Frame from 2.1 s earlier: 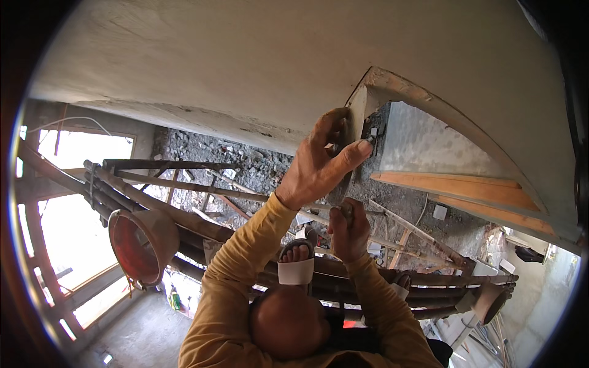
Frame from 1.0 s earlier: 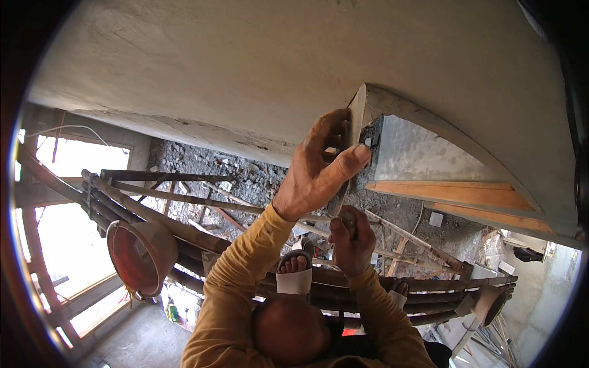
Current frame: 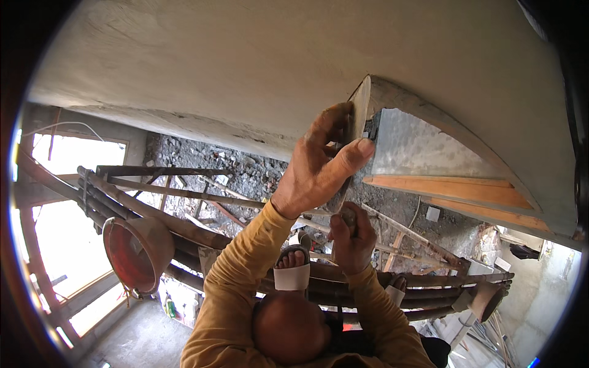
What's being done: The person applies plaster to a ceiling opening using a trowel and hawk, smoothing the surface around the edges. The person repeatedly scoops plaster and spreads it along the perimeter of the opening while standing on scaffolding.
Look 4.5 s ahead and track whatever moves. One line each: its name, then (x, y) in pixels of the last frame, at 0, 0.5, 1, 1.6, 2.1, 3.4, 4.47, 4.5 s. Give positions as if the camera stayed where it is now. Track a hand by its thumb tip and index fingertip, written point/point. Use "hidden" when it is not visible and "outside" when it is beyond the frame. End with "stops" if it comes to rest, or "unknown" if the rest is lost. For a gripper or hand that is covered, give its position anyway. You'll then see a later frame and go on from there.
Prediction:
pointed steel trowel with wooden handle: (351, 155) (349, 152) (356, 160) (349, 152) (350, 158) (349, 153) (343, 164) (343, 164)
left hand: (373, 144)/(348, 111) (371, 142)/(347, 110) (375, 150)/(351, 120) (372, 140)/(346, 108) (365, 148)/(350, 121) (367, 143)/(346, 110) (356, 150)/(342, 123) (356, 150)/(341, 123)

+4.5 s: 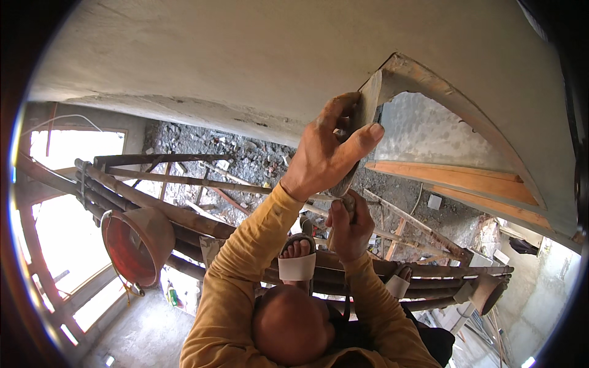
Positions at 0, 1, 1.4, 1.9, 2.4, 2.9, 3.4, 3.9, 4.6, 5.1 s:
pointed steel trowel with wooden handle: (357, 145) (333, 162) (322, 177) (320, 173) (321, 169) (324, 169) (328, 170) (333, 173) (326, 175) (326, 173)
left hand: (375, 130)/(356, 102) (348, 141)/(338, 122) (333, 144)/(330, 143) (330, 139)/(327, 142) (331, 136)/(327, 138) (333, 133)/(330, 142) (337, 134)/(335, 139) (343, 143)/(336, 136) (338, 140)/(336, 141) (334, 134)/(334, 139)
right hand: (336, 203)/(340, 192) (326, 198)/(327, 192) (321, 206)/(322, 206) (323, 191)/(323, 198) (326, 185)/(323, 192) (327, 187)/(324, 193) (331, 193)/(328, 200) (331, 204)/(331, 208) (330, 197)/(328, 206) (329, 192)/(327, 198)

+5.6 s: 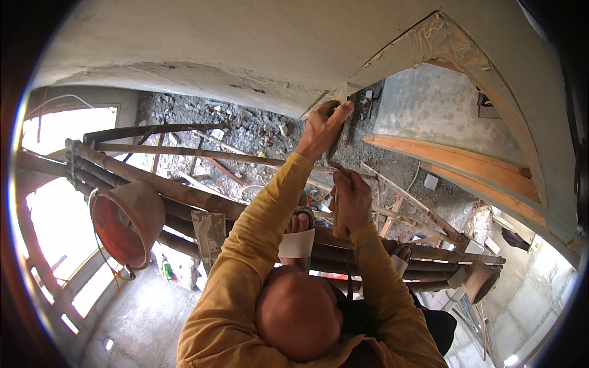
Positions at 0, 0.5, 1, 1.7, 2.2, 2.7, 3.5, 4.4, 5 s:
pointed steel trowel with wooden handle: (335, 147) (353, 154) (445, 109) (376, 114) (440, 102) (428, 120) (407, 109) (368, 139) (339, 161)
left hand: (348, 104)/(343, 108) (340, 124)/(355, 119) (331, 151)/(330, 147) (303, 156)/(302, 154) (312, 160)/(311, 163) (335, 145)/(328, 133) (410, 132)/(379, 91) (315, 151)/(305, 142) (349, 127)/(352, 122)
right hand: (337, 173)/(333, 179) (355, 205)/(357, 201) (426, 158)/(434, 149) (389, 142)/(398, 141) (428, 144)/(438, 145) (425, 162)/(431, 160) (408, 147)/(417, 147) (404, 258)/(407, 250) (342, 195)/(340, 190)

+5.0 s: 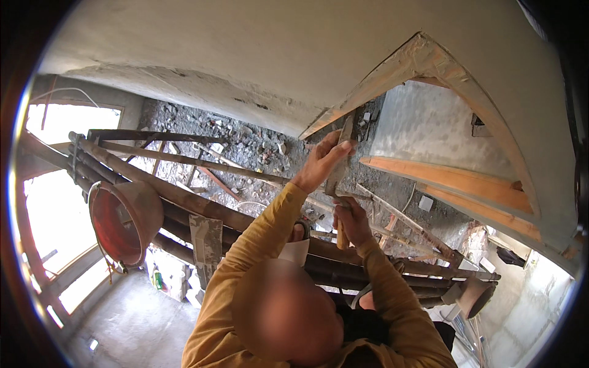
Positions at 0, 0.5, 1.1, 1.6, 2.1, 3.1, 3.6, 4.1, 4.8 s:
pointed steel trowel with wooden handle: (336, 175) (332, 168) (334, 160) (331, 158) (330, 158) (323, 163) stops
left hand: (346, 141)/(349, 138) (348, 131)/(344, 126) (348, 119)/(344, 114) (346, 119)/(342, 117) (344, 121)/(341, 118) (331, 128)/(332, 129) (331, 120)/(330, 123) (333, 119)/(333, 121) (339, 117)/(338, 121)
right hand: (337, 208)/(336, 203) (333, 188)/(329, 193) (334, 180)/(328, 184) (331, 177)/(326, 182) (330, 175)/(326, 181) (333, 173)/(326, 182) (332, 162)/(323, 172) stops

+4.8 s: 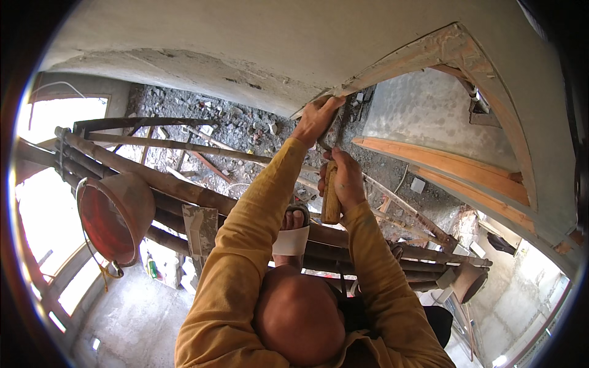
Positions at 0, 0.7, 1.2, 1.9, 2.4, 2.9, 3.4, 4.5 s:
pointed steel trowel with wooden handle: (323, 143) (328, 144) (337, 146) (354, 152) (380, 169) (459, 138) (454, 127) (424, 114)
left hand: (342, 98)/(339, 102) (346, 97)/(345, 101) (357, 95)/(355, 100) (381, 94)/(367, 94) (399, 125)/(390, 99) (471, 121)/(431, 81) (468, 118)/(431, 91) (431, 97)/(402, 85)
right hand: (337, 147)/(325, 157) (344, 152)/(330, 161) (353, 157)/(339, 165) (374, 170)/(353, 178) (397, 205)/(375, 213) (433, 188)/(438, 175) (439, 176)/(443, 165) (421, 157)/(427, 151)

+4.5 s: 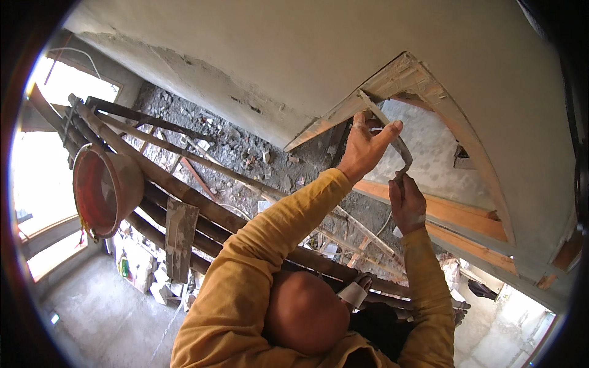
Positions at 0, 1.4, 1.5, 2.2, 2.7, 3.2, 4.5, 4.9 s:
pointed steel trowel with wooden handle: (396, 143) (367, 151) (368, 152) (363, 150) (368, 152) (361, 150) (362, 215) (377, 212)
left hand: (400, 125)/(379, 118) (360, 133)/(353, 136) (361, 133)/(354, 136) (352, 132)/(346, 136) (361, 132)/(351, 134) (352, 127)/(348, 133) (284, 171)/(281, 172) (282, 180)/(278, 173)
right hand: (392, 183)/(398, 179) (368, 182)/(376, 179) (369, 182)/(376, 179) (364, 177)/(372, 177) (368, 185)/(375, 186) (362, 178)/(369, 179) (382, 244)/(386, 234) (394, 237)/(401, 229)

